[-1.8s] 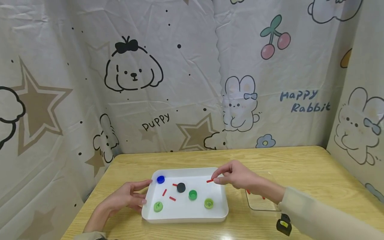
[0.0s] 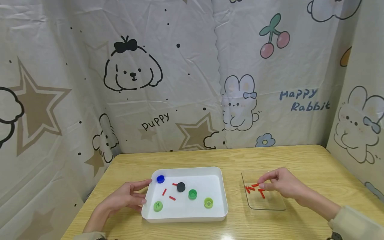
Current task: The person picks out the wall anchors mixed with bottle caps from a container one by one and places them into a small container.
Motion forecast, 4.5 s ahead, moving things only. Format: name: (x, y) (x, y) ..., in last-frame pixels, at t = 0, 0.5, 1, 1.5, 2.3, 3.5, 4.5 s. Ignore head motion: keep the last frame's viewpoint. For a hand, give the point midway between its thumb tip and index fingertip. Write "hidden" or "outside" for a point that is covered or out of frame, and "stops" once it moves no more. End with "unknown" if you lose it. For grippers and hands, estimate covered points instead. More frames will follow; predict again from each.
right hand: (256, 184) (255, 185) (255, 184) (248, 178) (218, 178) (179, 190) (171, 197)

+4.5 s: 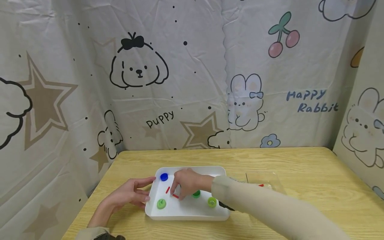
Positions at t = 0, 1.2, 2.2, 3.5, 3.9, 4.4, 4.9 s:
red wall anchor: (176, 196) (176, 197) (171, 189) (186, 186) (195, 186) (206, 183) (216, 183)
right hand: (175, 195) (174, 196) (171, 189) (186, 186) (194, 186) (205, 182) (216, 183)

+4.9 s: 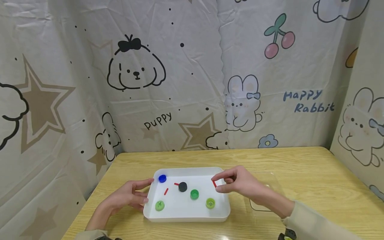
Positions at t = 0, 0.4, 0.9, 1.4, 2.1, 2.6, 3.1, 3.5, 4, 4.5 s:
red wall anchor: (214, 184) (226, 183) (242, 183) (257, 181) (262, 185) (260, 187) (257, 196) (257, 196) hidden hidden
right hand: (213, 184) (224, 181) (240, 181) (254, 180) (258, 184) (256, 186) (254, 181) (233, 180) (199, 182) (178, 179)

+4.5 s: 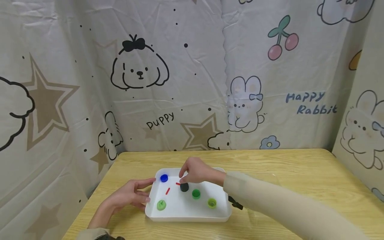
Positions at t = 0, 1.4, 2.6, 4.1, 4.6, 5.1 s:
red wall anchor: (178, 184) (177, 186) (176, 187) (171, 185) (179, 178) (190, 176)
right hand: (180, 179) (175, 181) (175, 186) (171, 184) (179, 178) (190, 176)

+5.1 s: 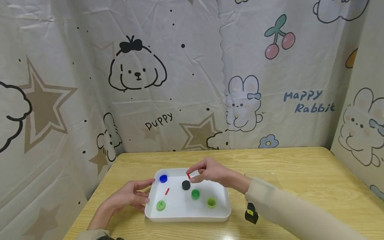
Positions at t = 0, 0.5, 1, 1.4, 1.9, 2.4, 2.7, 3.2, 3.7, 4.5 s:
red wall anchor: (188, 176) (203, 175) (216, 176) (226, 176) (243, 178) (256, 182) (257, 184) (256, 187) (254, 188) hidden
right hand: (188, 176) (203, 175) (215, 175) (224, 175) (240, 176) (253, 182) (255, 183) (253, 187) (253, 189) (218, 181)

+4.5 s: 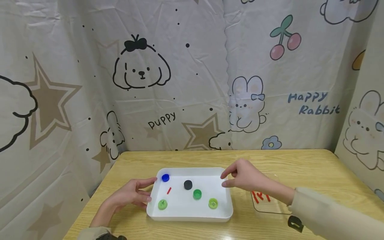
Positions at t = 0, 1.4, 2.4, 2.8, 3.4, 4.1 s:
right hand: (220, 181) (173, 190) (167, 193) stops

